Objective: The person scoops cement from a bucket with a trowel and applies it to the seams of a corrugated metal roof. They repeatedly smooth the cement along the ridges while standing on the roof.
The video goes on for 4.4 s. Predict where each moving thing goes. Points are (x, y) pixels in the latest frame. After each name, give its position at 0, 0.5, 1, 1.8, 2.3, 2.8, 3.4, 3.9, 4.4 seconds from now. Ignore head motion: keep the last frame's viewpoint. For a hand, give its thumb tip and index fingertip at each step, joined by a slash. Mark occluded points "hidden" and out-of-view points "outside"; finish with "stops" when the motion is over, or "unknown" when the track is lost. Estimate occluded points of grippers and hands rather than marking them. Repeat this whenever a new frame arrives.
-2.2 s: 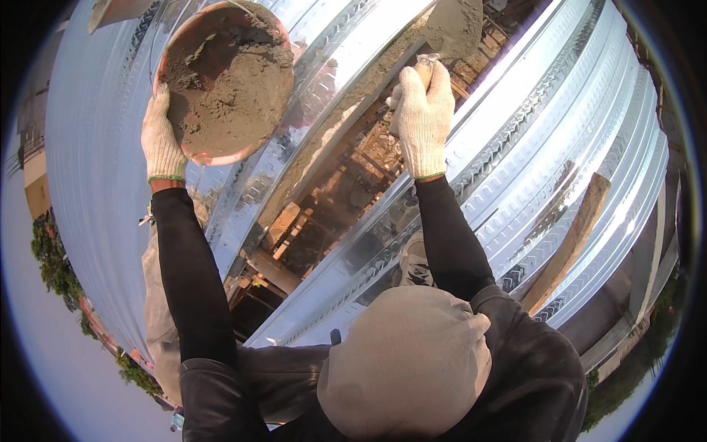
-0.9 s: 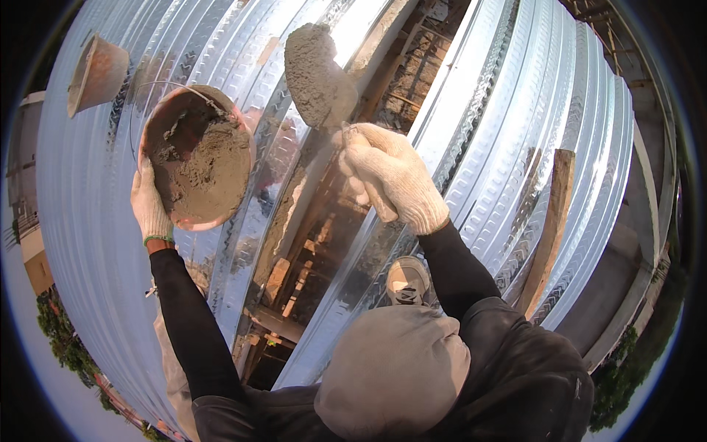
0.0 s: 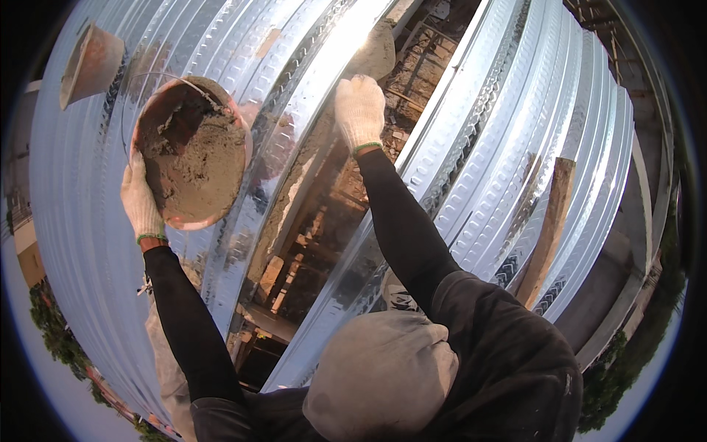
pointed trowel with wooden handle: (373, 57) (376, 57) (387, 45) (390, 45) (377, 54) (375, 65) (377, 68) (386, 57) (381, 43)
right hand: (344, 88)/(350, 92) (336, 99)/(345, 91) (359, 75)/(362, 78) (353, 75)/(361, 73) (342, 84)/(349, 87) (335, 90)/(343, 94) (345, 92)/(351, 95) (343, 87)/(349, 83) (346, 70)/(347, 69)

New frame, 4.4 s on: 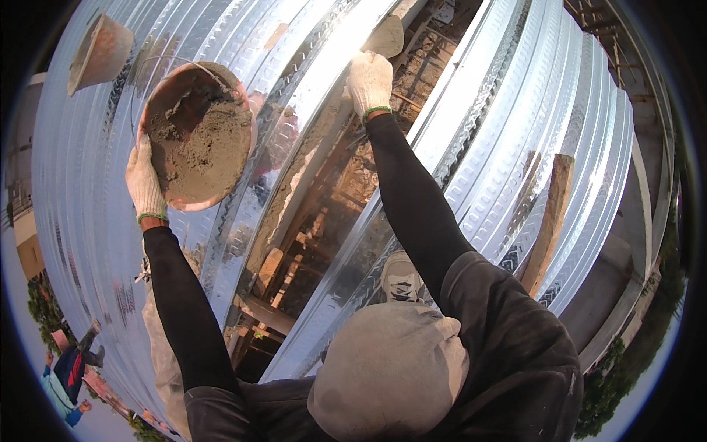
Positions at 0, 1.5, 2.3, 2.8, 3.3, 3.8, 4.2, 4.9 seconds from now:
pink bucket of cement with wire handle: (199, 136) (197, 137) (198, 135) (200, 131) (214, 135) (221, 132) (212, 134) (211, 129)
pointed trowel with wooden handle: (383, 41) (360, 73) (353, 89) (338, 109) (374, 116) (357, 76) (349, 108) (330, 104)
left hand: (143, 136)/(152, 140) (143, 136)/(151, 142) (143, 137)/(150, 137) (142, 136)/(148, 136) (150, 133)/(152, 135) (148, 131)/(151, 133) (143, 134)/(148, 135) (155, 133)/(159, 123)
right hand: (349, 65)/(350, 65) (328, 103)/(334, 105) (329, 118)/(337, 123) (321, 139)/(332, 141) (406, 153)/(417, 148) (390, 63)/(391, 55) (386, 102)/(389, 92) (368, 148)/(380, 136)

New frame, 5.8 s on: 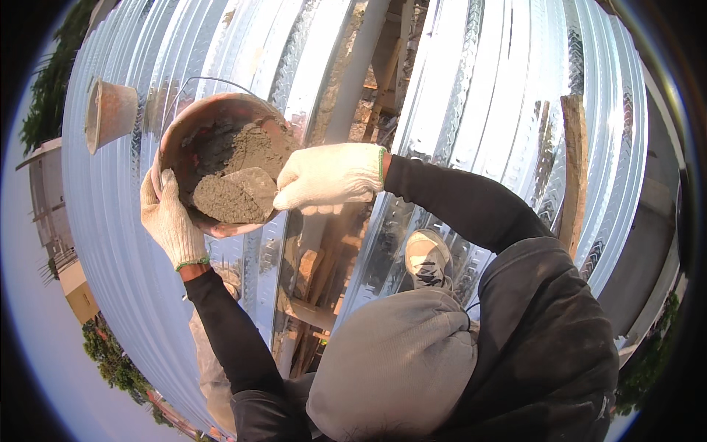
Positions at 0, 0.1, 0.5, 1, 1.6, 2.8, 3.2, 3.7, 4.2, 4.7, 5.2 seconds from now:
pink bucket of cement with wire handle: (226, 164) (213, 162) (195, 184) (197, 194) (195, 195) (198, 191) (196, 194) (196, 192) (198, 181) (231, 142) (213, 144)
pointed trowel with wooden handle: (250, 196) (244, 184) (396, 39) (353, 54) (352, 48) (355, 44) (366, 46) (381, 47) (356, 39) (264, 140) (277, 142)
left hand: (169, 171)/(163, 159) (159, 182)/(154, 172) (157, 211)/(161, 206) (163, 217)/(168, 214) (164, 215)/(169, 213) (164, 213)/(172, 211) (163, 215)/(169, 214) (164, 213)/(169, 212) (158, 206)/(161, 200) (184, 124)/(175, 116) (157, 140)/(155, 136)
right hand: (283, 205)/(302, 212) (285, 201)/(300, 210) (375, 82)/(381, 89) (329, 87)/(337, 88) (328, 84)/(335, 81) (330, 76)/(335, 76) (355, 61)/(346, 67) (355, 72)/(356, 76) (341, 81)/(347, 84) (306, 143)/(295, 128) (322, 174)/(324, 180)

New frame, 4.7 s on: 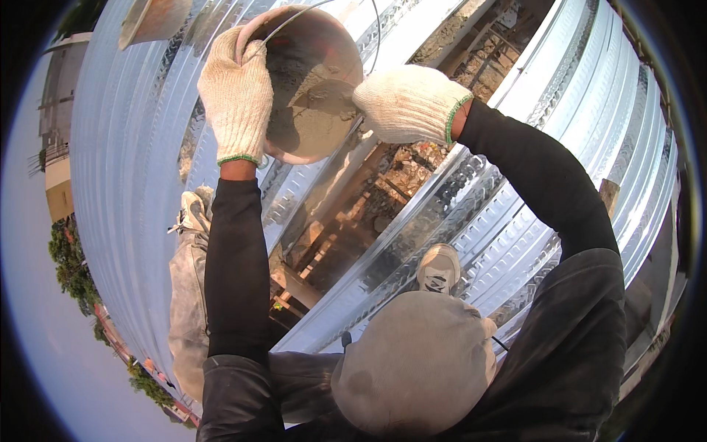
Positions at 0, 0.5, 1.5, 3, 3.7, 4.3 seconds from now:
pink bucket of cement with wire handle: (302, 85) (270, 79) (226, 114) (223, 110) (224, 113) (231, 108)
pointed trowel with wooden handle: (331, 97) (354, 106) (431, 84) (399, 113) (524, 34) (450, 32)
left hand: (258, 43)/(248, 31) (212, 50)/(208, 46) (181, 119)/(186, 123) (180, 116)/(185, 118) (186, 111)/(190, 113) (183, 115)/(189, 120)
right hand: (377, 119)/(367, 99) (390, 158)/(385, 165) (425, 107)/(413, 117) (381, 132)/(374, 142) (475, 32)/(481, 39) (448, 61)/(454, 73)

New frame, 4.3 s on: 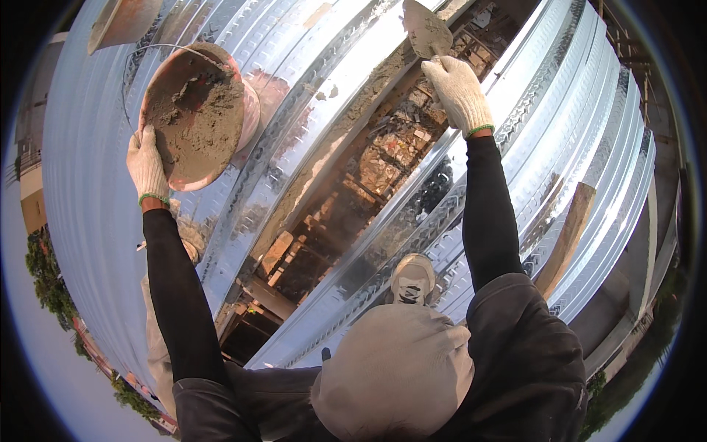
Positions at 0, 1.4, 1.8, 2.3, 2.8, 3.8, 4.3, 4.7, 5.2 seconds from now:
pink bucket of cement with wire handle: (197, 116) (193, 114) (192, 115) (198, 112) (259, 94) (197, 109) (196, 112) stops
pointed trowel with wooden handle: (429, 35) (324, 154) (382, 107) (347, 164) (281, 87) (480, 137) (420, 95) (363, 133) (422, 97)
left hand: (148, 125)/(154, 130) (147, 123)/(152, 127) (146, 124)/(151, 128) (148, 121)/(153, 120) (195, 58)/(182, 48) (147, 120)/(154, 122) stops
right hand: (425, 66)/(430, 78) (356, 183)/(369, 178) (394, 124)/(373, 136) (352, 189)/(339, 205) (315, 109)/(315, 93) (418, 154)/(425, 161) (386, 121)/(393, 129) (338, 162)/(347, 163) (430, 117)/(410, 119)

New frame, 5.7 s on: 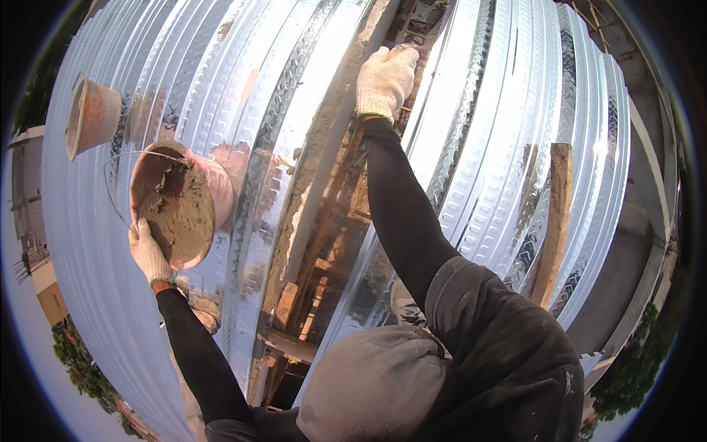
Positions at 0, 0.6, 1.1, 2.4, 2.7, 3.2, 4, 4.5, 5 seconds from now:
pink bucket of cement with wire handle: (179, 203) (200, 179) (216, 165) (222, 167) (208, 164) (179, 192) (218, 164) (216, 161) (178, 205)
pointed trowel with wooden handle: (420, 31) (218, 167) (238, 173) (244, 179) (231, 198) outside (260, 134) (237, 199) outside
left hand: (141, 222)/(144, 220) (142, 175)/(134, 167) (160, 138)/(151, 130) (174, 134)/(163, 123) (146, 148)/(142, 140) (126, 202)/(132, 195) (168, 136)/(158, 127) (159, 135)/(152, 129) (137, 217)/(142, 216)
right hand: (374, 52)/(386, 57) (263, 176)/(259, 161) (274, 177)/(276, 163) (279, 197)/(280, 180) (272, 209)/(286, 218) (401, 35)/(400, 42) (307, 165)/(316, 148) (282, 201)/(297, 210) (422, 19)/(415, 22)

